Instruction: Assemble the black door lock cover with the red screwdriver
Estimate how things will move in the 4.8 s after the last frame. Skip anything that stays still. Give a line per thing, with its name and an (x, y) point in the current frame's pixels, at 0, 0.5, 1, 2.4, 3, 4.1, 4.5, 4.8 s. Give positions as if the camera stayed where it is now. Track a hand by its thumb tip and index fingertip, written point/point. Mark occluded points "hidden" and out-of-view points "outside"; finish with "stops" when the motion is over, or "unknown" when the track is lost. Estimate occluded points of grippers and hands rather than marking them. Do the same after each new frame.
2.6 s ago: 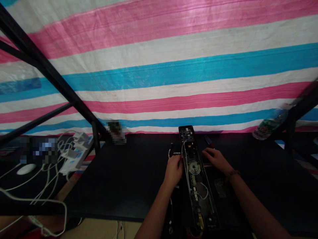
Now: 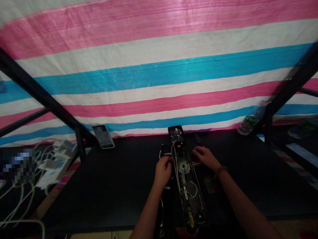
left hand: (168, 164)/(173, 163) (170, 162)/(174, 162) (170, 162)/(174, 161) (171, 160)/(174, 160) (173, 160)/(175, 163) (173, 160)/(174, 163) (172, 158)/(173, 157) (172, 159)/(171, 153)
right hand: (193, 151)/(193, 155) (193, 152)/(193, 155) (193, 151)/(193, 155) (189, 164)/(190, 165) (190, 163)/(189, 164) (191, 164)/(190, 166) stops

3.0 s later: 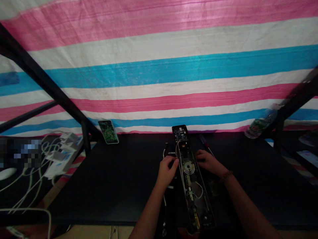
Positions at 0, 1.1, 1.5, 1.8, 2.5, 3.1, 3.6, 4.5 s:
left hand: (177, 159)/(179, 162) (177, 159)/(179, 162) (176, 157)/(178, 156) (177, 157)/(176, 152) stops

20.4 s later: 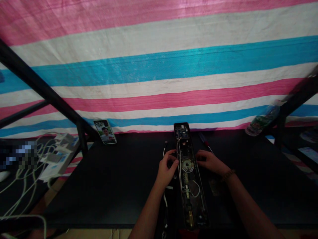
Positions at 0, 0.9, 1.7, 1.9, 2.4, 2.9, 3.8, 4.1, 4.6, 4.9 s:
right hand: (195, 163)/(195, 162) (195, 162)/(195, 162) (195, 163)/(195, 162) (195, 162)/(195, 162) (195, 162)/(195, 162) (195, 162)/(195, 162) (195, 162)/(195, 161) (195, 162)/(195, 161) (195, 162)/(195, 161) (199, 148)/(199, 151)

